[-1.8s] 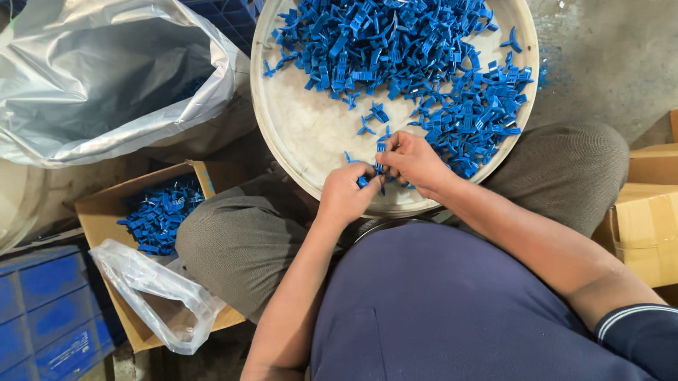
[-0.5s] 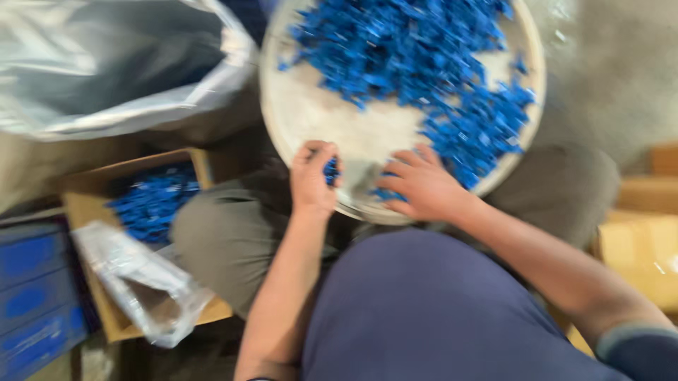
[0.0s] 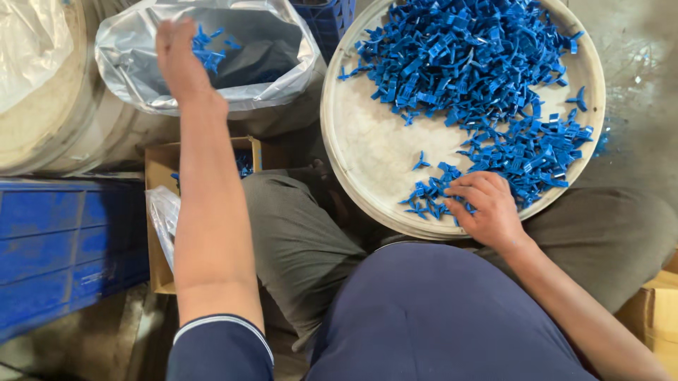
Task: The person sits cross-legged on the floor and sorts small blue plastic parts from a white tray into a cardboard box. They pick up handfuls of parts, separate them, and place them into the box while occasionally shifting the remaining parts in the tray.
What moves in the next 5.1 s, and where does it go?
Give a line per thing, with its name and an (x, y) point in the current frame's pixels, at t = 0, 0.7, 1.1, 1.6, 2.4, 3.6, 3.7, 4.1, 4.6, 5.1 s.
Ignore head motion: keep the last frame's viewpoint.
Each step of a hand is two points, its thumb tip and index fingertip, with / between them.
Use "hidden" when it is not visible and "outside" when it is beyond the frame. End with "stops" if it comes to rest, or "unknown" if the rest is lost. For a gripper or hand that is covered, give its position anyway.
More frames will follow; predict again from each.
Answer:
left hand: (179, 24)/(160, 15) (395, 144)/(389, 133) (372, 128)/(363, 115) (399, 148)/(389, 121) (424, 149)/(413, 140) (419, 135)/(416, 144) (430, 140)/(430, 152) (426, 140)/(419, 151) (415, 153)/(413, 157) (402, 132)/(405, 142)
right hand: (449, 206)/(450, 195) (405, 206)/(417, 191) (413, 153)/(412, 114) (424, 147)/(412, 116) (454, 166)/(454, 155) (436, 155)/(438, 145) (434, 153)/(435, 144) (431, 147)/(428, 141) (434, 158)/(434, 147) (430, 144)/(437, 140)

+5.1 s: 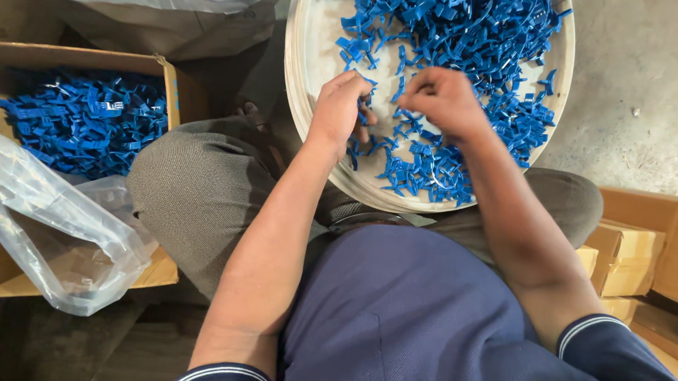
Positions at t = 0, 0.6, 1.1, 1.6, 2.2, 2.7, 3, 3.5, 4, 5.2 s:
handful of blue plastic parts: (364, 104) (370, 120) hidden hidden (362, 103) (362, 103) (373, 108) (381, 126) (378, 126) (373, 119)
left hand: (367, 82)/(369, 95) (388, 94)/(382, 96) (422, 106)/(420, 112) (399, 118)/(389, 138) (363, 84)/(363, 85) (358, 85)/(361, 80) (375, 88)/(382, 85) (381, 80)/(399, 106) (373, 83)/(387, 103) (385, 96)/(384, 90)
right hand: (395, 102)/(402, 97) (410, 134)/(411, 125) (413, 116)/(419, 93) (414, 111)/(427, 104) (396, 141)/(397, 129) (389, 147)/(394, 138) (409, 120)/(414, 113) (398, 114)/(402, 101) (402, 113)/(409, 103) (377, 177)/(382, 168)

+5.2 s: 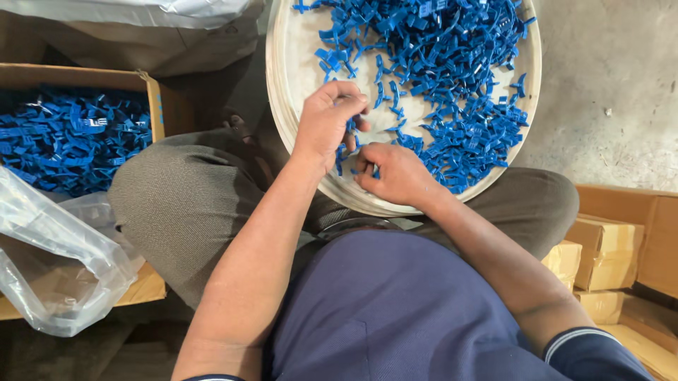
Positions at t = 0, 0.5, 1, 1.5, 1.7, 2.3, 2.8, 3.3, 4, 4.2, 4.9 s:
handful of blue plastic parts: (351, 124) (348, 118) (343, 130) (340, 120) (336, 116) (321, 108) (319, 107) (324, 112) (301, 92) (302, 89) (310, 82)
left hand: (362, 101)/(361, 95) (362, 88)/(358, 89) (355, 92)/(353, 106) (349, 103)/(350, 94) (337, 88)/(340, 92) (312, 68)/(323, 77) (307, 62)/(325, 74) (306, 59)/(327, 77) (316, 68)/(319, 76) (320, 69)/(322, 78) (332, 74)/(331, 77)
right hand: (357, 183)/(363, 174) (355, 172)/(348, 161) (397, 113)/(406, 110) (396, 139)/(406, 129) (394, 135)/(406, 126) (346, 138)/(341, 120) (351, 126)/(351, 103) (368, 108)/(367, 89) (351, 125)/(355, 109) (355, 130)/(362, 119) (343, 71)/(365, 57)

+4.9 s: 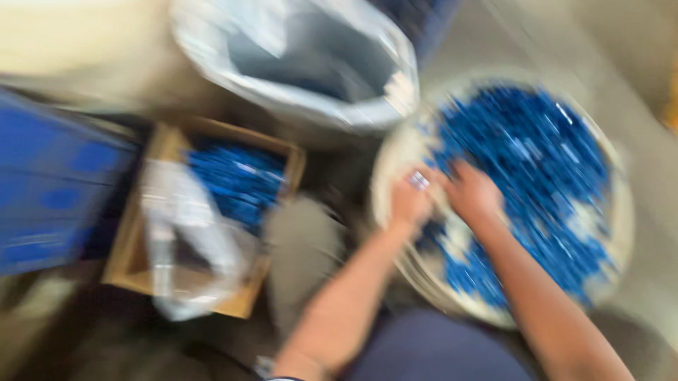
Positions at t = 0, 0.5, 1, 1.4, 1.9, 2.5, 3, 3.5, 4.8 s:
handful of blue plastic parts: (420, 181) (423, 195) (427, 208) (414, 193) (416, 185) (421, 225) (435, 225) (424, 216) (413, 220)
left hand: (438, 179)/(436, 181) (469, 195)/(464, 199) (428, 185)/(434, 195) (425, 185)/(420, 172) (432, 170)/(427, 165) (436, 203)/(431, 206) (455, 235)/(443, 222) (443, 208)/(437, 211) (415, 189)/(418, 196)
right hand: (442, 179)/(459, 174) (477, 216)/(487, 211) (483, 199)/(483, 182) (426, 192)/(429, 166) (492, 240)/(489, 233) (462, 217)/(468, 218) (467, 230)/(474, 230) (451, 251)/(443, 242) (436, 214)/(446, 210)

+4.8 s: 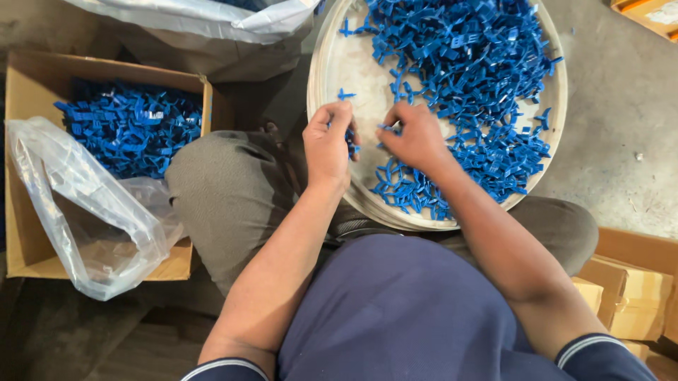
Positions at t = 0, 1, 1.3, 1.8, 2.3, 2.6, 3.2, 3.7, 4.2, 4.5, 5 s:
handful of blue plastic parts: (349, 142) (353, 120) (351, 121) outside hidden hidden hidden hidden hidden hidden hidden
large heap of blue plastic parts: (461, 53) (461, 53) (461, 53) (461, 53) (461, 53) (461, 53) (461, 53) outside outside outside outside
left hand: (345, 103)/(351, 111) (341, 77)/(357, 87) (354, 88)/(363, 97) outside (426, 164)/(423, 122) (414, 173)/(419, 143) (436, 128)/(436, 105) (439, 105)/(437, 82) (422, 102)/(413, 92) (425, 54)/(401, 58) (451, 88)/(459, 60)
right hand: (380, 131)/(391, 124) (392, 92)/(403, 81) (413, 144)/(421, 125) (499, 172)/(506, 170) (496, 162)/(501, 161) (491, 162)/(494, 161) (482, 155)/(487, 136) (484, 94)/(531, 70) (443, 89)/(456, 47) (524, 76)/(522, 64) (492, 98)/(515, 88)

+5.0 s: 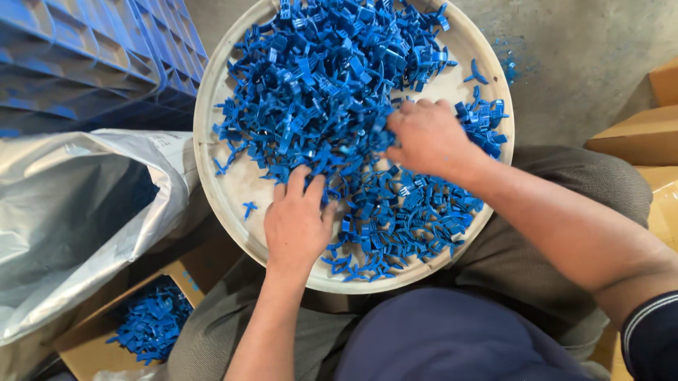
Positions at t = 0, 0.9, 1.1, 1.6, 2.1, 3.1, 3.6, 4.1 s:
large heap of blue plastic parts: (323, 90) (339, 123) (339, 129) (329, 144) stops
left hand: (336, 206)/(322, 179) (326, 194)/(323, 181) (325, 203)/(323, 184) (385, 250)/(381, 221) (385, 248)/(378, 228) (359, 197)/(357, 185) (363, 199)/(356, 185) (360, 203)/(357, 193)
right hand: (385, 159)/(399, 130) (422, 148)/(408, 146) (435, 147)/(427, 141) (421, 168)/(415, 161) (404, 191)/(407, 181) (390, 161)/(392, 148) (385, 172)/(393, 160) (391, 160)/(390, 155)

